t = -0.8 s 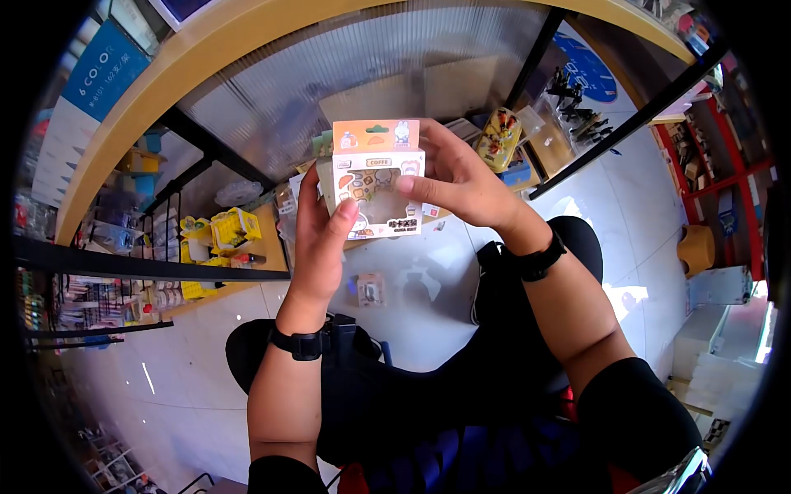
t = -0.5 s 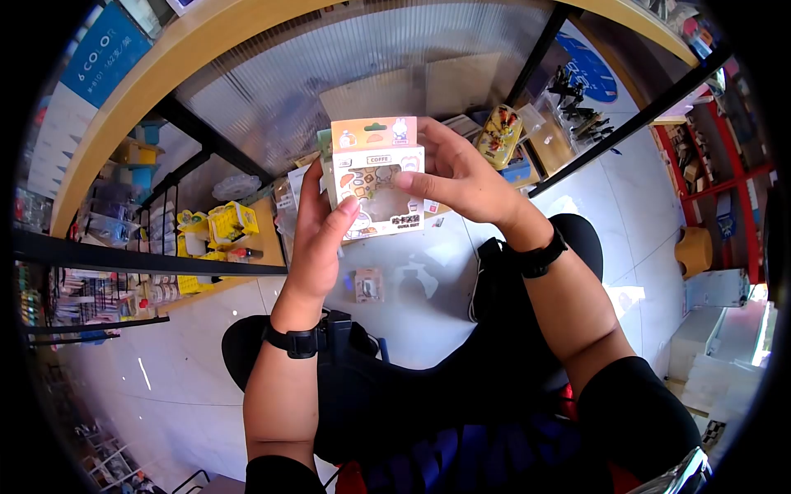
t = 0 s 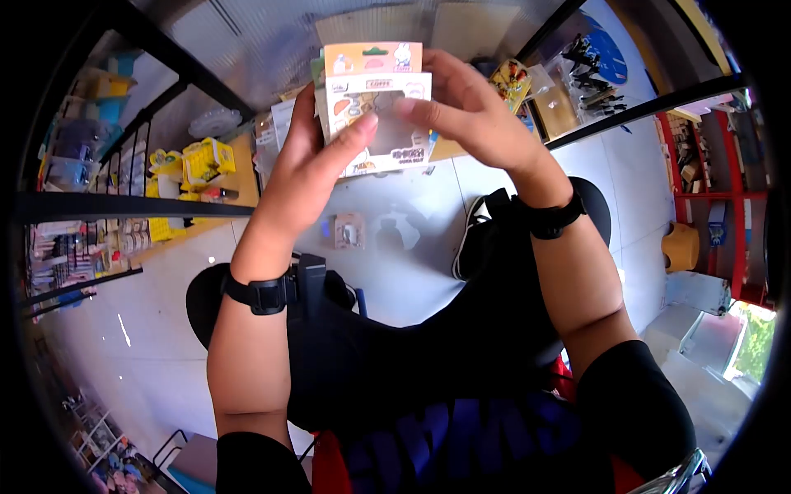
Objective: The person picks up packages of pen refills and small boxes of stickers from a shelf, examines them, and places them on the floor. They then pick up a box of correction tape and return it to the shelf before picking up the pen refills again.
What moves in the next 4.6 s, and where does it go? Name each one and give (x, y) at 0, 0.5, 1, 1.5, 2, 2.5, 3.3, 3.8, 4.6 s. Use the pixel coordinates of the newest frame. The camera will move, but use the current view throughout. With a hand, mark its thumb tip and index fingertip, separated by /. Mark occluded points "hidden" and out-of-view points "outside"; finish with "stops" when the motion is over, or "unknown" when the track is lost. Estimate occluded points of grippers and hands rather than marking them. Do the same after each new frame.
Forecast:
stack of white and orange sticker boxes: (377, 111) (356, 121) (354, 117) (349, 153) (366, 231) (394, 236) stops
bunch of blue and pink pen refill packs: hidden hidden (337, 159) (337, 159) (337, 159) (337, 159) (341, 148) (344, 142) (342, 137)
left hand: (370, 115)/(349, 72) (341, 107)/(343, 75) (304, 95)/(323, 82) (311, 135)/(314, 115) (284, 157)/(287, 157) (292, 171)/(288, 169) (307, 152)/(303, 143) stops
right hand: (402, 106)/(393, 64) (375, 115)/(377, 67) (392, 91)/(376, 65) (373, 143)/(370, 98) (370, 227)/(379, 205) (388, 236)/(397, 217) (380, 140)/(413, 137) (369, 143)/(394, 144) (383, 141)/(393, 141)

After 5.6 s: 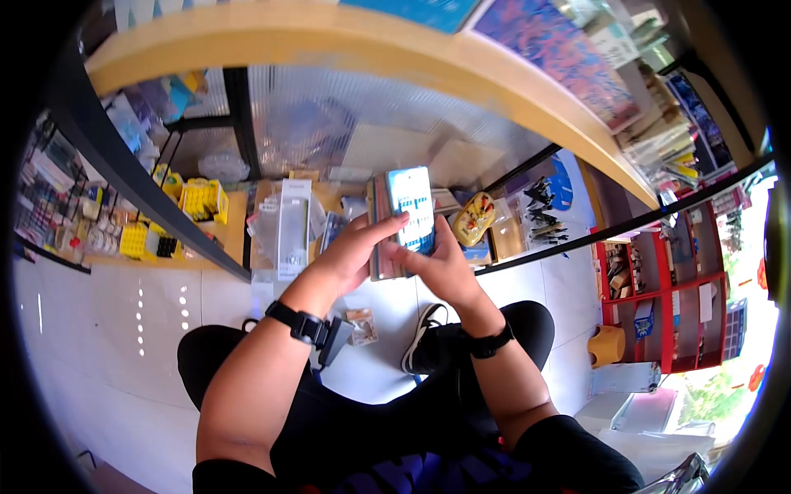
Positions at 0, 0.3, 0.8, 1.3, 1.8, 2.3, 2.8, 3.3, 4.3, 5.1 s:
bunch of blue and pink pen refill packs: (403, 220) (416, 249) (418, 266) (403, 235) (405, 221) (404, 229) (427, 230) (425, 232) (413, 231) (417, 236)
left hand: (405, 212)/(415, 218) (412, 236)/(431, 217) (417, 269)/(423, 232) (392, 245)/(397, 217) (413, 233)/(405, 213) (408, 242)/(401, 221) (414, 247)/(406, 222) (408, 244)/(406, 223) (392, 234)/(395, 216) (402, 246)/(397, 223)
right hand: (393, 247)/(409, 223) (420, 269)/(447, 224) (428, 281)/(429, 236) (433, 231)/(425, 219) (431, 225)/(428, 200) (428, 251)/(422, 218) (444, 241)/(442, 219) (442, 237)/(432, 230) (445, 234)/(428, 222) (433, 245)/(423, 236)

